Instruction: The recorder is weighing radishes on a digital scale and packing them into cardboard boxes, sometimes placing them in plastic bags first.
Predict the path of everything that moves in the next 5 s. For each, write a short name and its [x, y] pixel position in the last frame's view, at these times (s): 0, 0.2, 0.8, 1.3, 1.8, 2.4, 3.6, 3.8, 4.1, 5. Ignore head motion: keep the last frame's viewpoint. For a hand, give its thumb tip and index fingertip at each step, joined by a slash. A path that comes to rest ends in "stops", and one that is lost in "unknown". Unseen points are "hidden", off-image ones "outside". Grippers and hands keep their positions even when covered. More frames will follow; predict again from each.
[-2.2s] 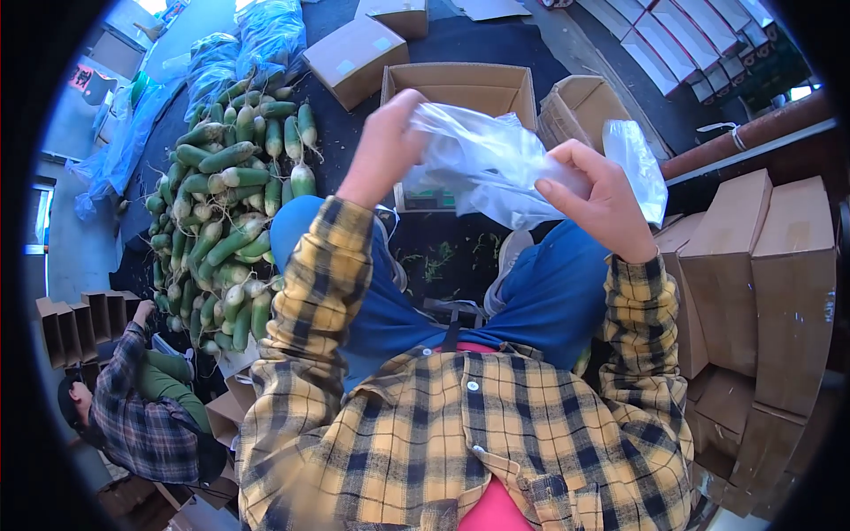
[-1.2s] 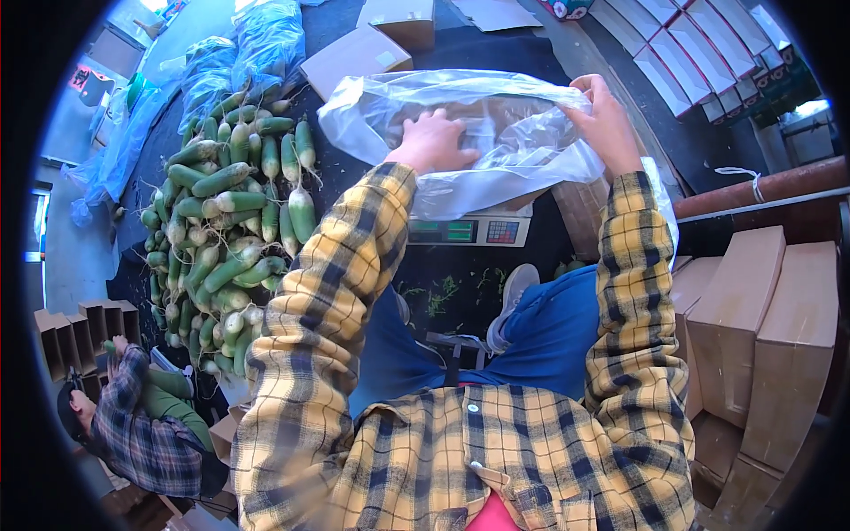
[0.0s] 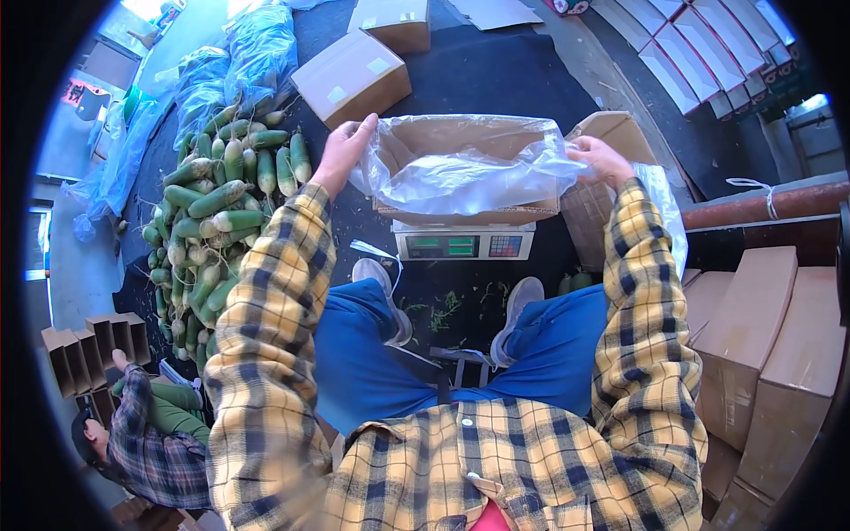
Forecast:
left hand: [377, 118]/[379, 128] [378, 161]/[368, 135] [384, 213]/[376, 209] [387, 148]/[392, 141] [471, 206]/[471, 179] [509, 201]/[502, 180] [212, 496]/[169, 474] outside unknown
right hand: [568, 150]/[568, 152] [574, 141]/[575, 127] [564, 225]/[567, 220] [577, 159]/[573, 162] [537, 137]/[546, 126] [537, 135]/[544, 123] unknown

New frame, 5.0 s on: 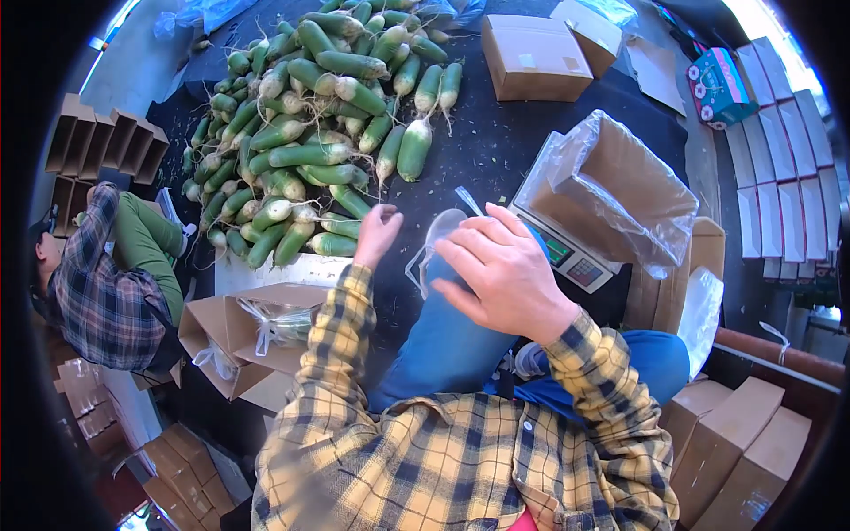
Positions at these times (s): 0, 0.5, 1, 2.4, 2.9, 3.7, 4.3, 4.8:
green radish with white tip: [309, 155] [328, 152] [353, 148] [600, 209] [591, 209] [602, 213] stops
left hand: [398, 214]/[391, 208] [307, 157]/[306, 147] [342, 176]/[332, 156] [579, 200]/[583, 198] [580, 198]/[583, 198] [583, 198]/[585, 193] [450, 223]/[447, 219] [358, 222]/[354, 223]
right hand: [454, 280]/[446, 244] [434, 249]/[419, 231] [399, 250]/[389, 231] [593, 224]/[594, 197] [600, 236]/[607, 217] [652, 198]/[657, 173] [454, 296]/[446, 253] [464, 273]/[446, 251]

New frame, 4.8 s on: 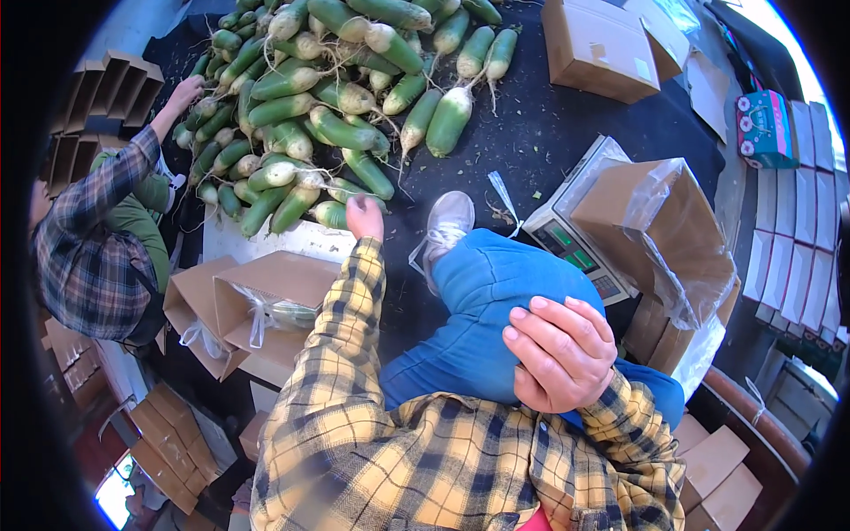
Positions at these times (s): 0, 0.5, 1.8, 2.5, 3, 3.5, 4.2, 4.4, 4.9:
green radish with long root: [292, 208] [277, 212] [705, 259] [670, 237] [665, 225] [650, 219] [655, 231] stops
left hand: [368, 196]/[362, 195] [280, 173]/[286, 174] [639, 284]/[663, 257] [644, 293]/[664, 264] [642, 296]/[663, 266] [642, 298]/[664, 269] [644, 296]/[665, 267] [652, 289]/[674, 262] [634, 252]/[636, 244]
right hand: [527, 361]/[512, 334] [520, 365]/[504, 336] [669, 246]/[689, 229] [644, 228]/[650, 216] [623, 195]/[621, 192] [613, 224]/[611, 215] [645, 244]/[646, 234] [677, 266]/[686, 248] [686, 327]/[693, 312]

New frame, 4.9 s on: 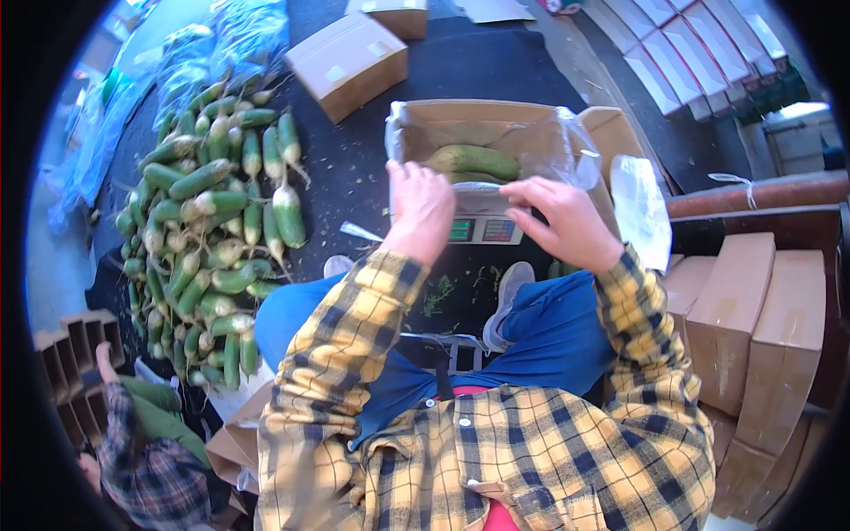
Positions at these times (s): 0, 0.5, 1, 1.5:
left hand: [434, 197]/[431, 189] [365, 209]/[339, 170] [256, 251]/[250, 250] [197, 214]/[188, 196]
right hand: [516, 215]/[513, 195] [471, 279]/[462, 258] [300, 360]/[270, 335] [279, 366]/[259, 349]

